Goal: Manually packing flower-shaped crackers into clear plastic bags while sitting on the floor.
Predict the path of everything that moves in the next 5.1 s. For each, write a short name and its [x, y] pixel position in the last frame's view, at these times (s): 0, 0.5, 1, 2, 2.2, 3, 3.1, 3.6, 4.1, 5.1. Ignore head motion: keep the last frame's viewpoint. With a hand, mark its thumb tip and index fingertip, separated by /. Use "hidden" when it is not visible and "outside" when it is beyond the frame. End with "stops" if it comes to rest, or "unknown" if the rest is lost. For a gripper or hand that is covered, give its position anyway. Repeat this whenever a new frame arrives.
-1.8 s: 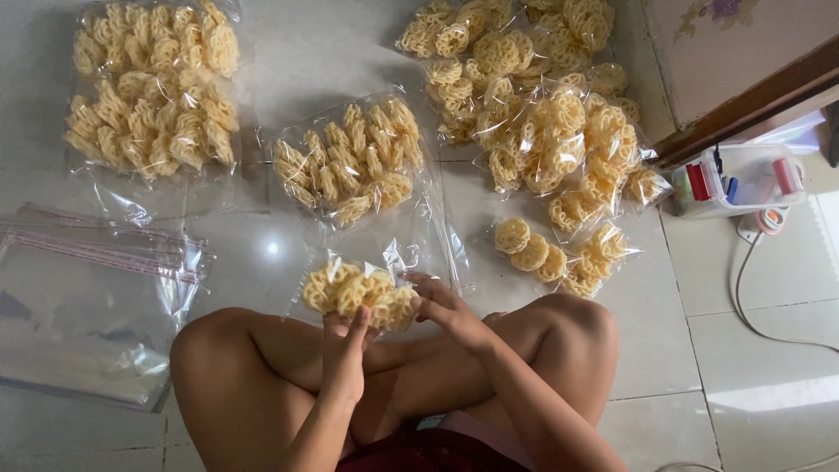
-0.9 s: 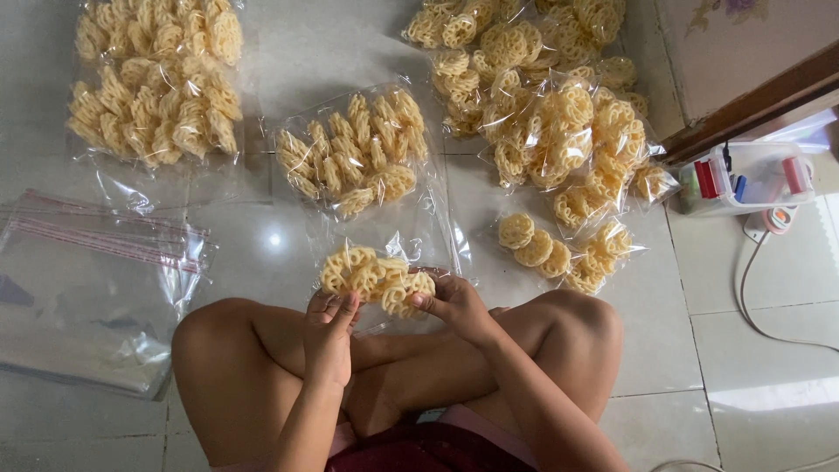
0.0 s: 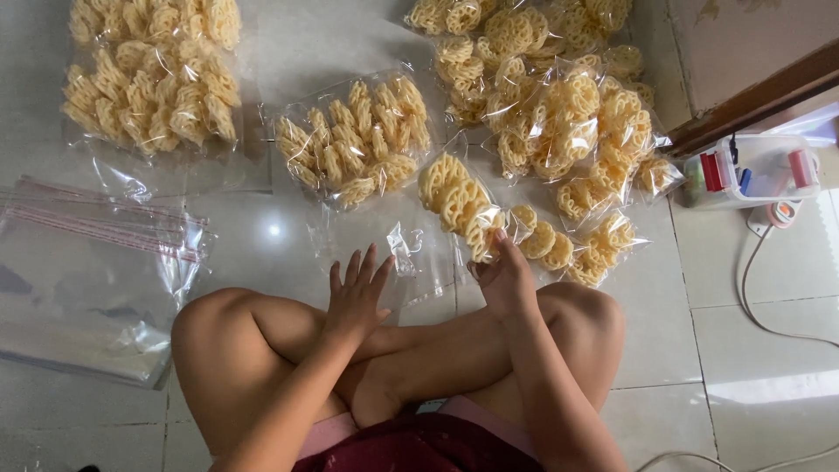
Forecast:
small clear packet of flower crackers: [460, 206] [461, 212] [435, 335] [413, 234] [434, 217] [445, 192] stops
left hand: [383, 305]/[390, 258] [380, 284]/[375, 286] [373, 277]/[367, 283] [370, 278]/[363, 289] [370, 283]/[363, 293] [369, 290]/[362, 300] [373, 289]/[366, 297] [375, 289]/[365, 296] [377, 292]/[364, 297] [388, 292]/[368, 297]
right hand: [500, 229]/[481, 231] [503, 228]/[488, 238] [465, 300]/[451, 293] [418, 264]/[440, 262] [434, 244]/[452, 238] [458, 223]/[473, 234] [458, 224]/[474, 236] [446, 237]/[461, 247] [437, 286]/[447, 284] [591, 270]/[597, 275]

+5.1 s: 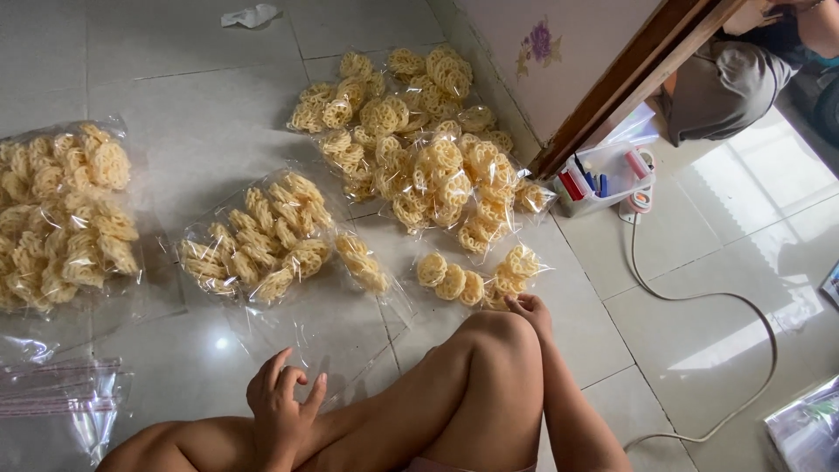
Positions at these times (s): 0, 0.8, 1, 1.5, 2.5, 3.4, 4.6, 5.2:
small clear packet of flower crackers: [511, 277] [387, 269] [312, 372] [305, 365] [344, 347] [317, 397] [353, 339] [343, 329]
left hand: [319, 377]/[301, 389] [285, 385]/[296, 377] [286, 384]/[327, 354] [303, 378]/[288, 373] [294, 390]/[296, 376] [302, 424]/[319, 399] [283, 383]/[288, 395] [329, 376]/[333, 374]
right hand: [508, 296]/[517, 298] [435, 292]/[413, 278] [339, 374]/[343, 379] [344, 357]/[334, 349] [379, 314]/[375, 322] [380, 331]/[373, 331] [411, 298]/[408, 302] [407, 300]/[404, 302]

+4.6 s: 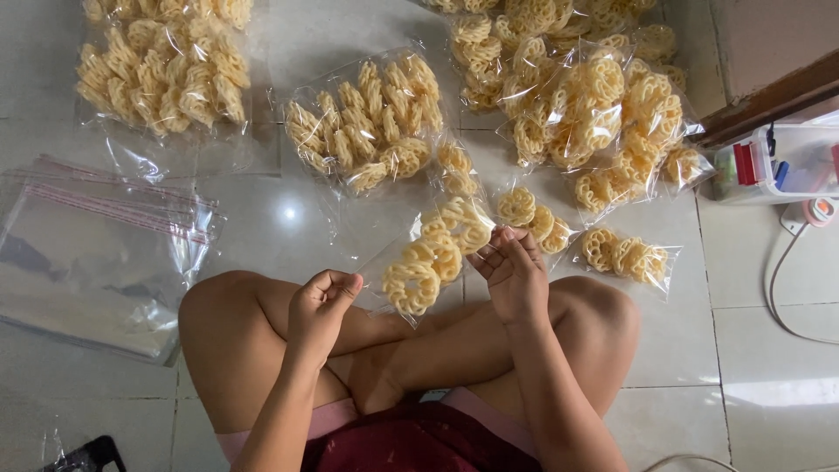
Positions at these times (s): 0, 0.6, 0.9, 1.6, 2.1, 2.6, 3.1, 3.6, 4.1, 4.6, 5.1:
small clear packet of flower crackers: [438, 256] [431, 242] [413, 270] [385, 266] [387, 265] [507, 188] [490, 195] [465, 327] [443, 260] [431, 213] [445, 185]
left hand: [360, 274]/[361, 286] [408, 284]/[408, 282] [378, 282]/[378, 283] [412, 274]/[400, 252] [413, 275]/[400, 258] [393, 270]/[376, 252] [399, 266]/[393, 263] [393, 259]/[385, 265] [392, 260]/[384, 265] [382, 269]/[378, 259] [391, 274]/[398, 248]
right hand: [510, 233]/[506, 236] [503, 233]/[499, 235] [507, 234]/[496, 211] [419, 288]/[417, 251] [417, 279]/[419, 250] [526, 218]/[512, 215] [519, 218]/[509, 216] [492, 285]/[484, 290] [456, 264]/[476, 245] [434, 243]/[456, 245] [445, 219]/[469, 217]

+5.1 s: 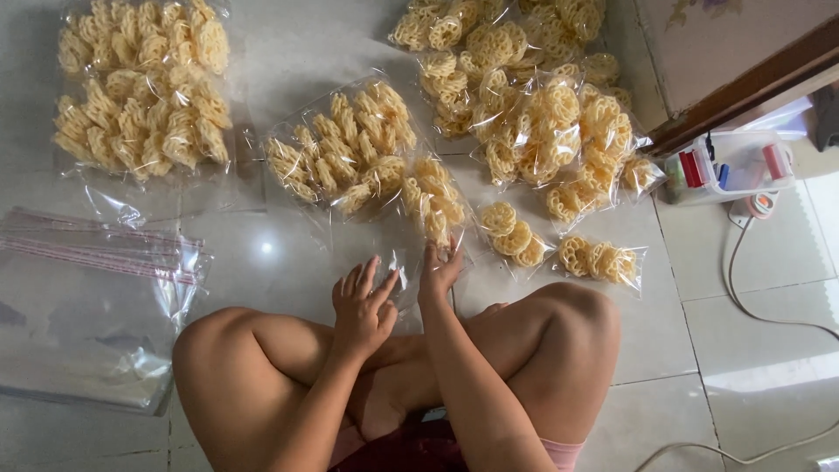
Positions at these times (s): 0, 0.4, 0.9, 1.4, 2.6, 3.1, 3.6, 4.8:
small clear packet of flower crackers: [598, 260] [598, 260] [598, 260] [598, 260] [598, 260] [597, 260] [596, 264] [426, 294]
left hand: [384, 299]/[389, 273] [346, 260]/[352, 268] [328, 272]/[345, 281] [328, 270]/[343, 272] [332, 271]/[335, 271] [334, 273]/[334, 271] [334, 274]/[330, 270] [415, 313]/[405, 288]
right hand: [430, 242]/[452, 238] [389, 262]/[391, 246] [413, 235]/[407, 212] [404, 267]/[408, 246] [525, 254]/[520, 247] [608, 265]/[619, 244] [597, 284]/[618, 252] [435, 344]/[434, 257]

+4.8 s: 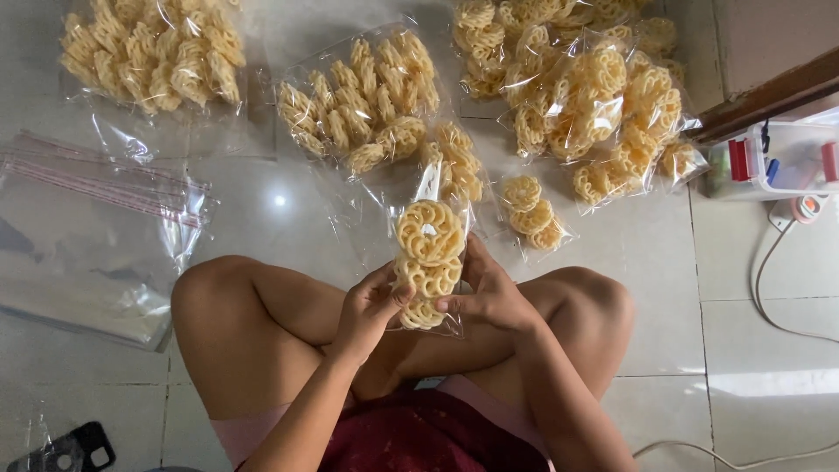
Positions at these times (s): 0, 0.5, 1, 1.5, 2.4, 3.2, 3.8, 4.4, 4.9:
small clear packet of flower crackers: [427, 262] [426, 277] [419, 279] [421, 285] [432, 234] [412, 254] [401, 261] [423, 258] [427, 254]
left hand: [415, 280]/[407, 253] [421, 297]/[412, 268] [420, 284]/[405, 251] [424, 284]/[411, 256] [393, 273]/[388, 246] [413, 288]/[389, 238] [400, 274]/[387, 244] [416, 283]/[410, 265] [417, 289]/[410, 261]
right hand: [431, 314]/[441, 224] [432, 297]/[443, 227] [431, 286]/[433, 242] [460, 243]/[449, 233] [425, 273]/[433, 276] [423, 287]/[420, 269] [423, 282]/[414, 244] [439, 264]/[437, 243] [428, 280]/[425, 259]

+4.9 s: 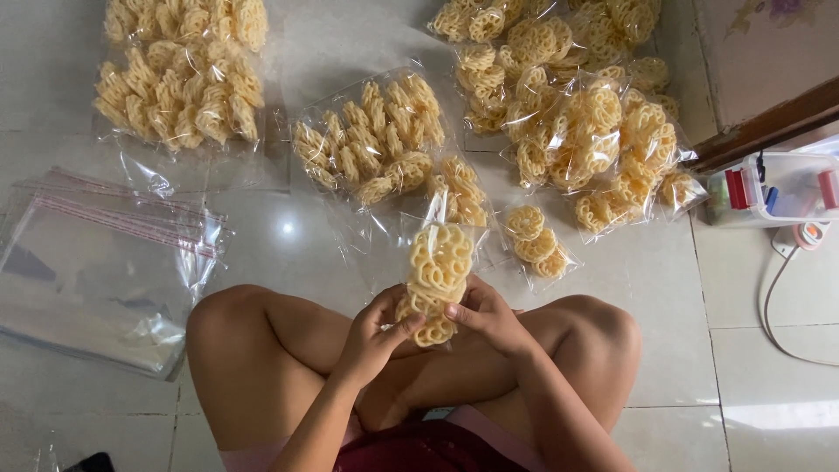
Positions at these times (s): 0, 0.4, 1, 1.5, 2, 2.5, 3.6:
small clear packet of flower crackers: [435, 282] [424, 281] [424, 285] [424, 283] [398, 265] [483, 217] [426, 235]
large clear bag partly filled with cracker packets: [383, 165] [383, 165] [383, 165] [383, 165] [383, 165] [383, 165] [353, 172]
left hand: [426, 316]/[419, 289] [424, 321]/[415, 286] [430, 324]/[418, 301] [411, 305]/[405, 322] [424, 289]/[410, 264] [414, 299]/[407, 254] [412, 295]/[400, 255]
right hand: [437, 307]/[433, 287] [421, 315]/[430, 301] [432, 310]/[432, 297] [429, 305]/[422, 289] [433, 302]/[426, 284] [519, 248]/[511, 241] [443, 265]/[463, 260]

